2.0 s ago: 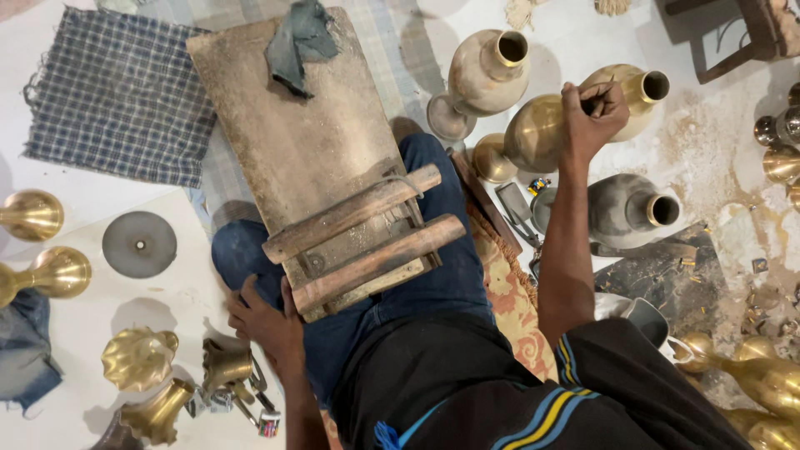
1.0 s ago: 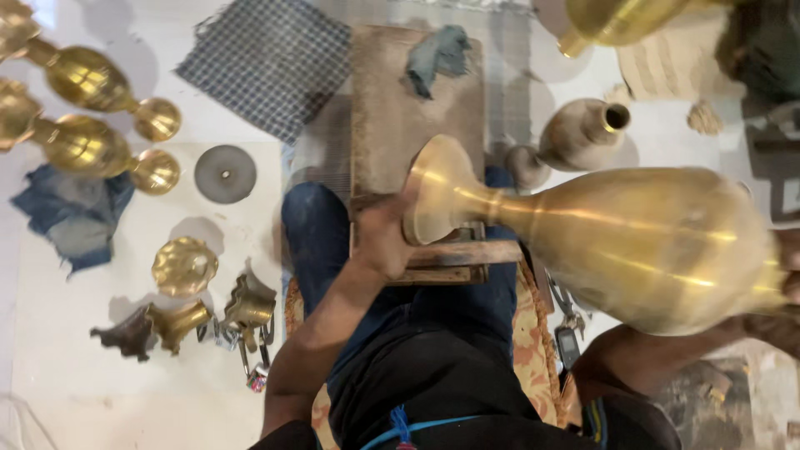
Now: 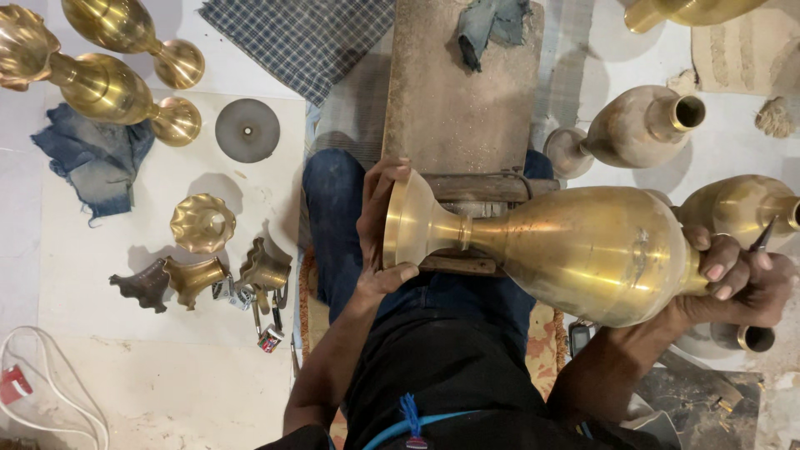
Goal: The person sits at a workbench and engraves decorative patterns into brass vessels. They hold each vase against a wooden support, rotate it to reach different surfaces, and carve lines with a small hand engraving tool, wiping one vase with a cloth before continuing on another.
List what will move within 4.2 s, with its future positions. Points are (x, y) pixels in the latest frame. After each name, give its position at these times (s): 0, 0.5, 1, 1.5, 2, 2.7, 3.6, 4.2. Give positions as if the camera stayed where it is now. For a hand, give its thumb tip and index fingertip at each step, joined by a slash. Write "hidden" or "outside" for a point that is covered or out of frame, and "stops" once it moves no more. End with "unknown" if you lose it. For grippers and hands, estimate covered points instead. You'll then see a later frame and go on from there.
large brass vase with plain neck: (578, 252) (593, 207) (542, 157) (523, 148) (367, 159) (323, 159) (537, 141) (553, 201)
small grey-blue denim rag: (490, 27) (490, 27) (490, 27) (542, 36) (420, 133) (382, 162) (458, 167) (595, 93)
small metal engraving tool: (762, 236) (747, 268) outside (463, 71) (433, 136) hidden hidden hidden
left hand: (413, 270)/(409, 177) (413, 241)/(387, 153) (573, 201)/(511, 16) (547, 152)/(527, 62) (288, 163)/(266, 106) (244, 165)/(216, 127) (527, 162)/(540, 111) (549, 235)/(575, 161)
right hand: (770, 276)/(742, 274) (706, 236)/(690, 242) outside (576, 41)/(613, 16) (431, 147)/(421, 126) (396, 223)/(393, 236) (426, 248)/(420, 221) (610, 85)/(636, 114)

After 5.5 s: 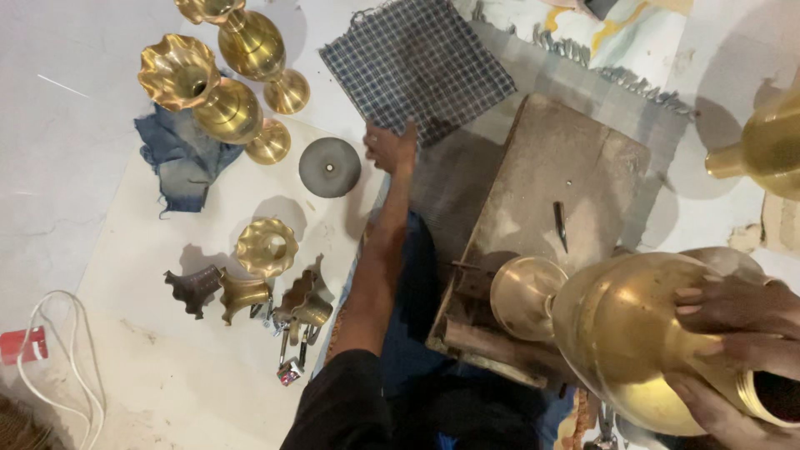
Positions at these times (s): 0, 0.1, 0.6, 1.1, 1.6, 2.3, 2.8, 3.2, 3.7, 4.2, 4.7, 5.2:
large brass vase with plain neck: (638, 337) (639, 332) (648, 342) (695, 349) (674, 346) (696, 376) (701, 348) (735, 388) (728, 404) (733, 407) (755, 403) (743, 449)
blue and white checked cloth: (419, 69) (416, 68) (397, 80) (491, 311) (493, 346) (430, 316) (686, 366) outside outside (696, 420) (650, 365) (509, 206)
left hand: (417, 105)/(358, 108) (408, 109)/(338, 117) (383, 79)/(377, 63) (534, 354)/(543, 314) (488, 415)/(486, 397) (440, 313)/(425, 317) (722, 407)/(792, 328) (771, 438)/(785, 355) (746, 428)/(753, 373) (751, 425)/(753, 378) (794, 415)/outside outside/(784, 422)
right hand: (668, 363)/(692, 340) (664, 358)/(692, 339) (656, 367)/(689, 337) (750, 365)/(736, 246) (728, 374)/(717, 260) (771, 436)/(758, 267) outside outside outside (719, 434)/(721, 394) (552, 388)/(564, 348) (663, 223)/(670, 183)

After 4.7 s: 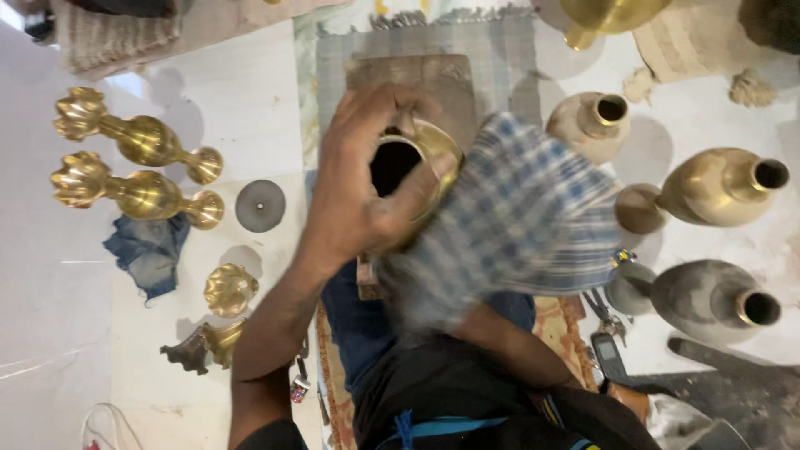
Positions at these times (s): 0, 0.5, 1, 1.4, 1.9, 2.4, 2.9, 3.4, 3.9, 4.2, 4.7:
large brass vase with plain neck: (419, 169) (432, 206) (411, 225) (422, 204) (434, 219) (451, 224) (440, 276) (471, 294) (464, 221) (463, 246) (431, 191)
blue and white checked cloth: (512, 219) (350, 154) (484, 211) (494, 157) (531, 230) (560, 249) (508, 212) (473, 200) (499, 296) (420, 164) (509, 236)
left hand: (442, 161)/(426, 116) (455, 201)/(437, 170) (462, 228)/(407, 196) (431, 201)/(382, 142) (450, 268)/(438, 237) (415, 241)/(399, 215) (409, 296)/(417, 266) (414, 368)/(448, 350) (420, 265)/(411, 223) (414, 348)/(450, 316) (400, 292)/(440, 252)
right hand: (414, 268)/(415, 234) (418, 98)/(417, 69) (460, 184)/(460, 151) (434, 169)/(434, 138) (482, 215)/(483, 189) (528, 246)/(527, 213) (507, 224)/(510, 189) (531, 249)/(533, 213) (473, 258)/(483, 228) (464, 234)/(468, 207) (478, 232)/(486, 199)

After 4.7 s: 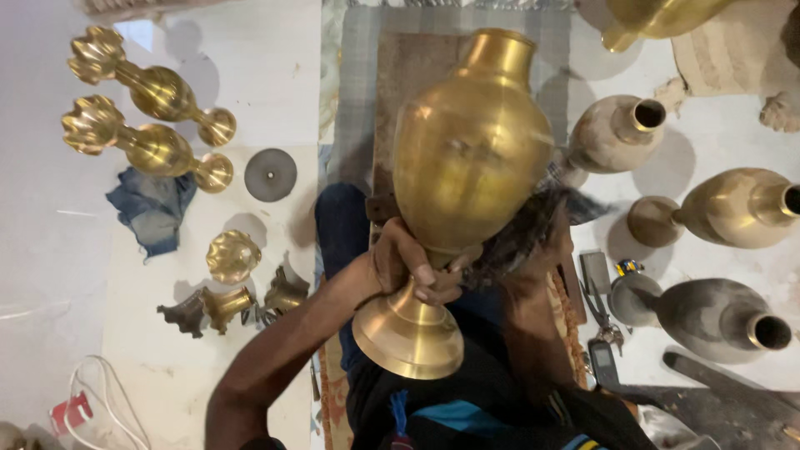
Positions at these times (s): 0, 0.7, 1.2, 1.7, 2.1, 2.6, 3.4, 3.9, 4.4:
large brass vase with plain neck: (465, 175) (491, 189) (475, 205) (449, 218) (359, 266) (300, 217) (302, 120) (274, 149) (250, 245)
blue and white checked cloth: (531, 231) hidden hidden (540, 210) (446, 269) (459, 311) (578, 329) (595, 313) (573, 298)
left hand: (422, 275)/(466, 240) (461, 264)/(436, 171) (460, 266)/(464, 173) (429, 245)/(391, 162) (310, 304)/(294, 221) (133, 236)/(136, 187) (302, 100)/(277, 85) (263, 139)/(233, 126) (150, 297)/(118, 261)
right hand: (501, 224)/(512, 192) (441, 260)/(461, 219) (468, 221)/(484, 181) (470, 233)/(478, 196) (438, 286)/(421, 260) (468, 248)/(470, 221) (603, 333)/(603, 314) (570, 305)/(592, 309) (465, 149)/(476, 135)

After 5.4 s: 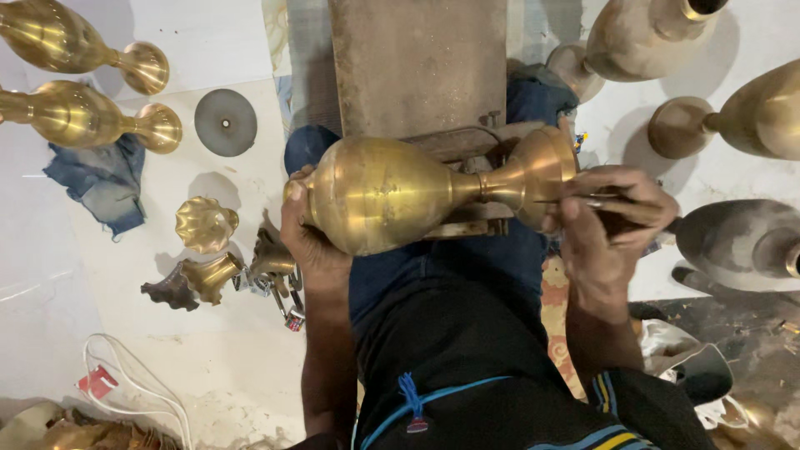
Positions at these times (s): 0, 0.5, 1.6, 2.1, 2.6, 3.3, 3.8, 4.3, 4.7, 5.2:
large brass vase with plain neck: (398, 194) (388, 202) (416, 185) (393, 117) (426, 183) (437, 186) (432, 192) (413, 199) (418, 192) (470, 183)
small metal engraving tool: (594, 200) (500, 180) hidden hidden hidden (586, 183) (576, 179) (510, 178) (489, 173) (592, 154)
left hand: (291, 189)/(307, 172) (288, 197)/(294, 177) (403, 280)/(335, 228) (417, 218)/(255, 116) (390, 236)/(410, 117) (391, 219)/(413, 130) (393, 225)/(393, 144) (379, 235)/(364, 165) (444, 258)/(416, 188) (488, 212)/(445, 140)
right hand: (575, 195)/(578, 188) (480, 184)/(484, 183) (497, 203)/(497, 176) (381, 244)/(390, 192) (479, 305)/(452, 281) (545, 186)/(557, 189) (522, 199)/(537, 202) (484, 202)/(499, 208) (492, 199)/(509, 204) (602, 181)/(608, 187)

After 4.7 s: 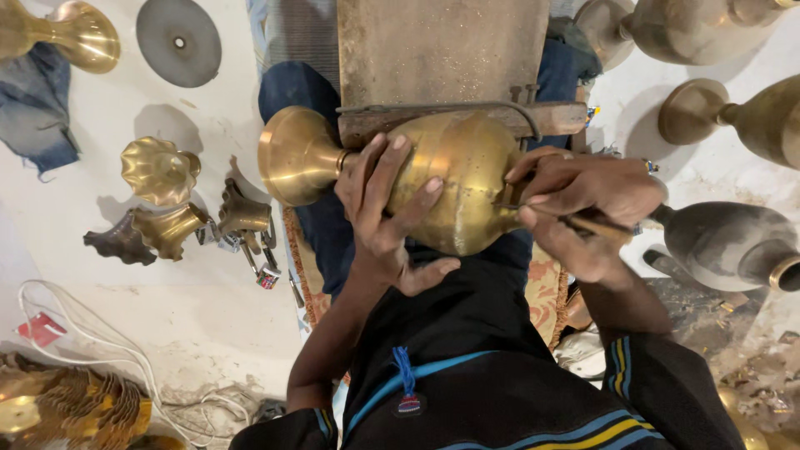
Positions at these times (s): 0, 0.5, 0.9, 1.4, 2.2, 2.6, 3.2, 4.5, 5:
large brass vase with plain neck: (438, 181) (499, 178) (531, 173) (518, 179) (530, 150) (514, 137) (496, 160) stops
small metal engraving tool: (581, 222) (634, 190) hidden hidden hidden hidden hidden (637, 218) (622, 211)
wooden support board with two rails: (440, 75) (440, 75) (440, 75) (450, 61) (446, 73) (444, 46) (452, 42) (501, 83) (501, 83)
left hand: (460, 260)/(436, 178) (516, 214)/(475, 120) (563, 210)/(513, 121) (479, 235)/(480, 196) (472, 187)/(488, 166) (459, 170)/(489, 113) (426, 185)/(473, 113) (458, 186)/(444, 98) (458, 183)/(443, 98)
right hand: (524, 202)/(542, 209) (636, 185)/(639, 191) (704, 132)/(687, 132) (581, 124)/(561, 115) (573, 95)/(576, 69) (554, 97)/(556, 86) (562, 150)/(586, 94) (617, 211)/(625, 207) (596, 201)/(611, 196)

